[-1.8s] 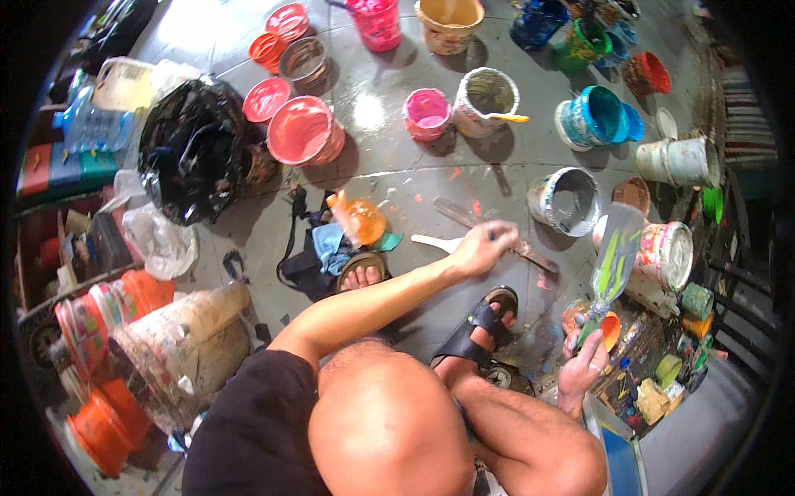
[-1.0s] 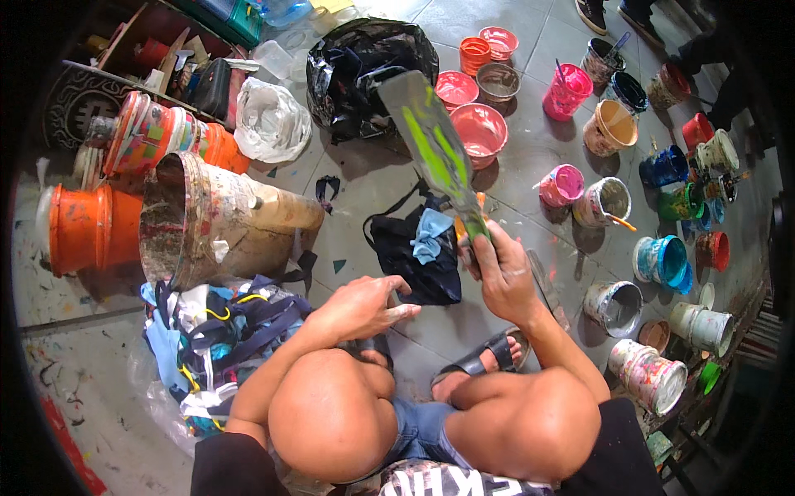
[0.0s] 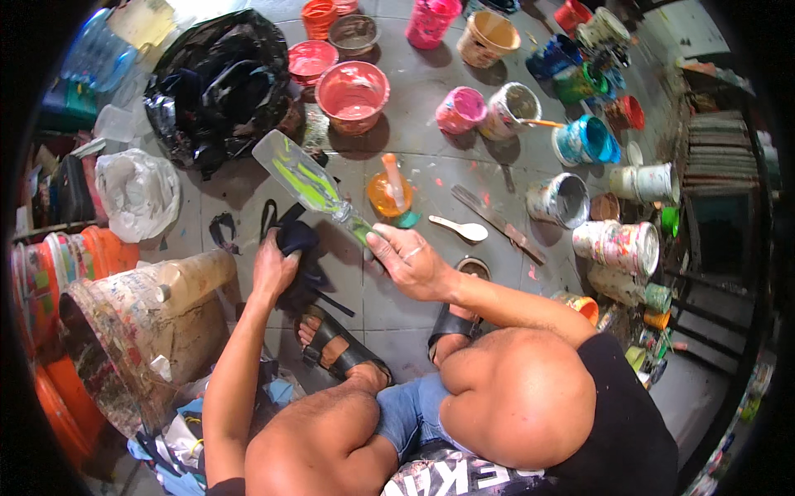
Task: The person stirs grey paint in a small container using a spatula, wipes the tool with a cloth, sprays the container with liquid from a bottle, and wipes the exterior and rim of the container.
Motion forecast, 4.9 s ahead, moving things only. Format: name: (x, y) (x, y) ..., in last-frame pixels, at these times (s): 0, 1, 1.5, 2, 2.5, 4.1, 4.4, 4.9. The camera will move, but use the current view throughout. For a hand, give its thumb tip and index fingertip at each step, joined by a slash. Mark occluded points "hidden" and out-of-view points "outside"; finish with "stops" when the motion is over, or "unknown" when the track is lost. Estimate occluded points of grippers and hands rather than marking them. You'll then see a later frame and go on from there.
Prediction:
green plastic spatula: (323, 198) (297, 231) (339, 261) (341, 200) (288, 220) (335, 222) (314, 221) (312, 232)
navy and light blue rag: (299, 254) (323, 232) (329, 236) (320, 232) (320, 227) (286, 242) (295, 237) (318, 226)
left hand: (297, 252)/(287, 231) (276, 229)/(304, 225) (278, 234)/(302, 217) (256, 229)/(294, 200) (267, 231)/(293, 217) (233, 244)/(269, 231) (253, 232)/(278, 225) (258, 221)/(289, 217)
right hand: (374, 242)/(376, 246) (338, 264)/(341, 261) (378, 288)/(392, 289) (398, 237)/(399, 257) (335, 258)/(342, 258) (373, 236)/(364, 271) (342, 248)/(343, 272) (338, 255)/(353, 276)

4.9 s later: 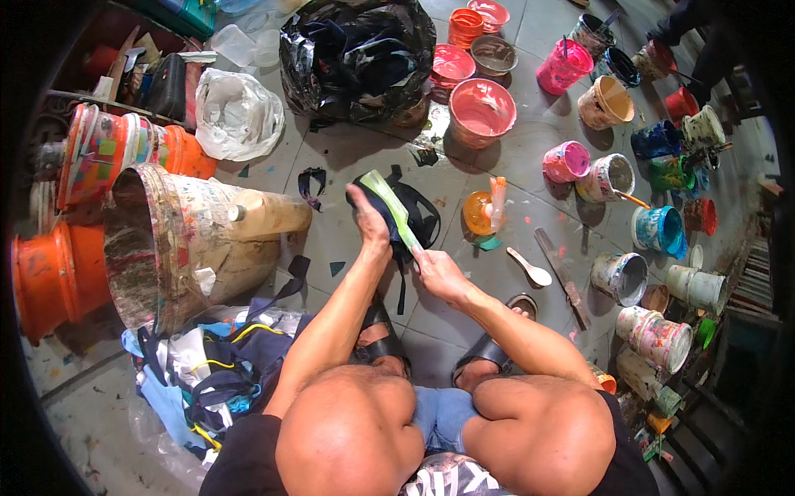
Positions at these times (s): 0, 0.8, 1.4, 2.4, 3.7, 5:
green plastic spatula: (397, 217) (409, 238) (418, 204) (386, 212) (403, 188) (418, 286)
navy and light blue rag: (404, 213) (398, 215) (381, 216) (368, 208) (385, 207) (384, 241)
left hand: (350, 186)/(377, 195) (386, 182)/(377, 193) (335, 188)/(364, 189) (376, 192)/(379, 209) (409, 201)/(403, 195) (402, 254)/(381, 225)
right hand: (414, 247)/(419, 271) (419, 257)/(427, 278) (458, 241)/(455, 258) (402, 251)/(406, 263) (421, 233)/(424, 244) (475, 246)/(505, 222)

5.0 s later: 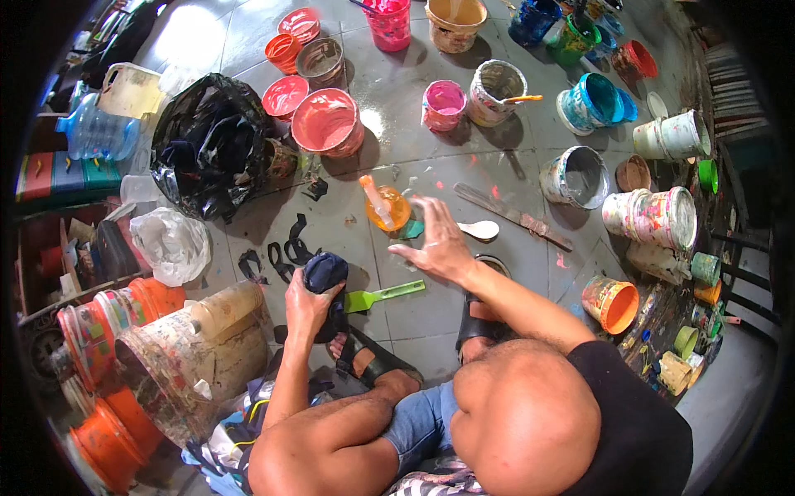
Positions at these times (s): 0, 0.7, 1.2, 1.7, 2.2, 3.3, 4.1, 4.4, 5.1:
navy and light blue rag: (324, 283) (362, 277) stops
orange spray bottle: (386, 207) (466, 248) (566, 298) (589, 269) (545, 278) (532, 270) (533, 256) (528, 256) (540, 270)
small bucket of grey paint: (575, 177) (575, 177) (575, 181) (568, 172) (495, 175) (424, 184) (388, 152) (383, 142) (389, 235)
left hand: (343, 286)/(315, 270) (383, 253)/(375, 230) (556, 218)/(544, 160) (571, 207)/(562, 180) (507, 215)/(474, 173) (359, 175)/(429, 166) (314, 162)/(382, 138) (327, 148)/(403, 127) (362, 169)/(412, 177)
right hand: (395, 244)/(413, 204) (455, 245)/(456, 210) (593, 284)/(589, 268) (601, 248)/(593, 236) (530, 236)/(525, 232) (503, 241)/(496, 227) (496, 214)/(492, 207) (483, 226)/(481, 209) (488, 234)/(480, 235)

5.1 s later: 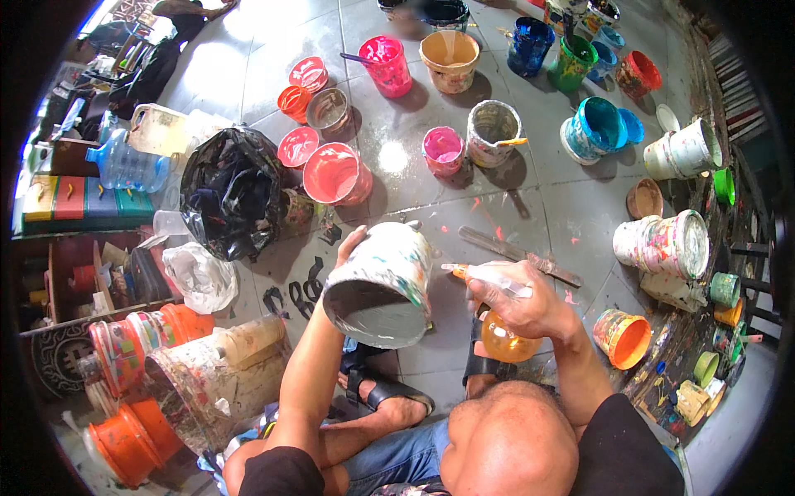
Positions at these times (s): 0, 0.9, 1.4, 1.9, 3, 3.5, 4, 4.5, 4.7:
navy and light blue rag: (358, 355) (358, 355) (358, 355) (358, 355) (339, 342) (292, 297) (413, 211) (369, 236) (331, 268)
orange spray bottle: (507, 325) (519, 287) (487, 300) (569, 236) (571, 229) stops
small bucket of grey paint: (383, 285) (407, 275) (420, 238) (307, 156) (251, 197) (293, 174) (339, 202) (330, 198) (308, 196)
left hand: (361, 222)/(411, 226) (398, 232)/(415, 236) (371, 210)/(406, 212) (255, 187)/(318, 138) (223, 237)/(251, 184) (269, 220)/(303, 179) (288, 254)/(325, 203) (289, 245)/(309, 206) (280, 247)/(306, 201)
right hand: (468, 286)/(467, 285) (455, 275)/(462, 263) (458, 311)/(459, 277) (585, 213)/(596, 203) (366, 352)/(352, 325) (372, 280)/(395, 190) (399, 158)/(415, 137) (371, 221)/(384, 197) (354, 241)/(364, 217)

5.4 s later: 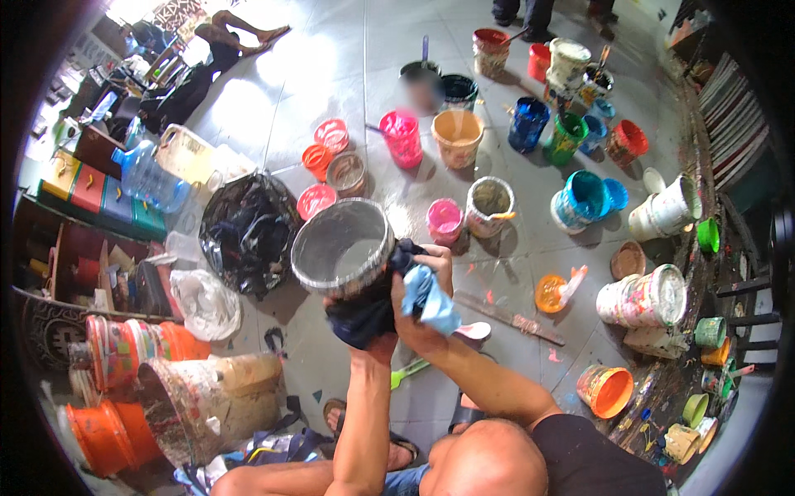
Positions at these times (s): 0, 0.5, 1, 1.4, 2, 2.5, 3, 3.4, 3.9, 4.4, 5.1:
navy and light blue rag: (395, 300) (443, 239) (473, 285) (466, 260) (417, 291) (472, 218) (404, 250) (376, 290) (377, 320) (456, 247) (395, 293)
small bucket of grey paint: (345, 252) (402, 284) (407, 281) (426, 300) (378, 247) (406, 242) (352, 240) (341, 240) (367, 229) (380, 250) (381, 238)
left hand: (323, 295)/(358, 262) (378, 281)/(418, 274) (377, 267)/(413, 256) (390, 289)/(426, 285) (333, 282)/(360, 249) (446, 307)/(402, 242) (400, 267)/(342, 241) (390, 285)/(349, 251) (398, 329)/(384, 267) (419, 310)/(386, 250) (396, 267)/(362, 242)
right hand: (385, 280)/(410, 256) (427, 265)/(419, 237) (467, 266)/(457, 253) (464, 261)/(449, 256) (422, 289)/(432, 264) (461, 193)/(441, 191) (397, 260)/(399, 234) (373, 317)/(369, 298) (376, 352)/(364, 328) (459, 227)/(452, 226) (398, 301)/(406, 284)

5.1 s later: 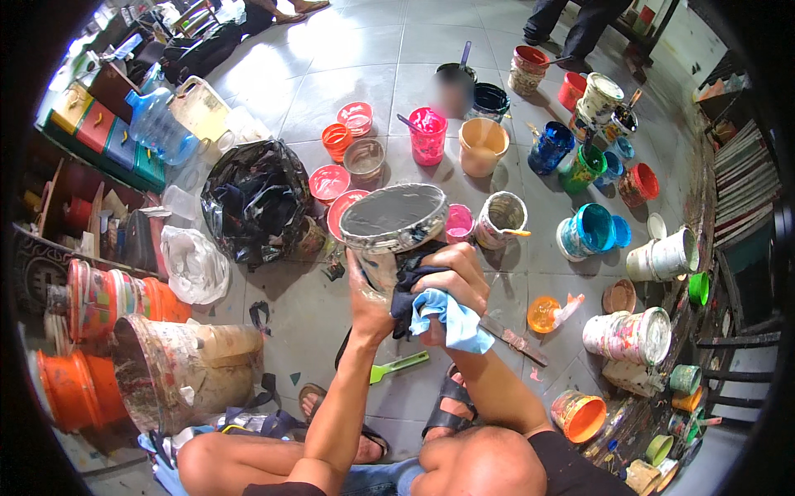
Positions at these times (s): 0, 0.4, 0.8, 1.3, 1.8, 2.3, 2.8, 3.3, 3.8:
navy and light blue rag: (432, 295) (476, 259) (474, 251) (474, 248) (460, 272) (452, 253) (452, 301) (453, 291) (424, 310)
small bucket of grey paint: (394, 233) (398, 249) (413, 260) (401, 260) (389, 250) (361, 250) (413, 250) (422, 262) (386, 283)
left hand: (405, 265)/(372, 233) (429, 300)/(378, 238) (411, 296)/(383, 244) (408, 272)/(385, 232) (399, 263)/(365, 238) (380, 278)/(324, 252) (445, 293)/(336, 222) (415, 310)/(444, 203) (370, 330)/(384, 228)
right hand: (409, 300)/(419, 284) (463, 239)/(446, 229) (453, 228)/(437, 227) (462, 231)/(453, 230) (437, 273)/(441, 257) (456, 244)/(437, 235) (462, 242)/(429, 231) (447, 238)/(409, 229) (406, 257)/(373, 263)

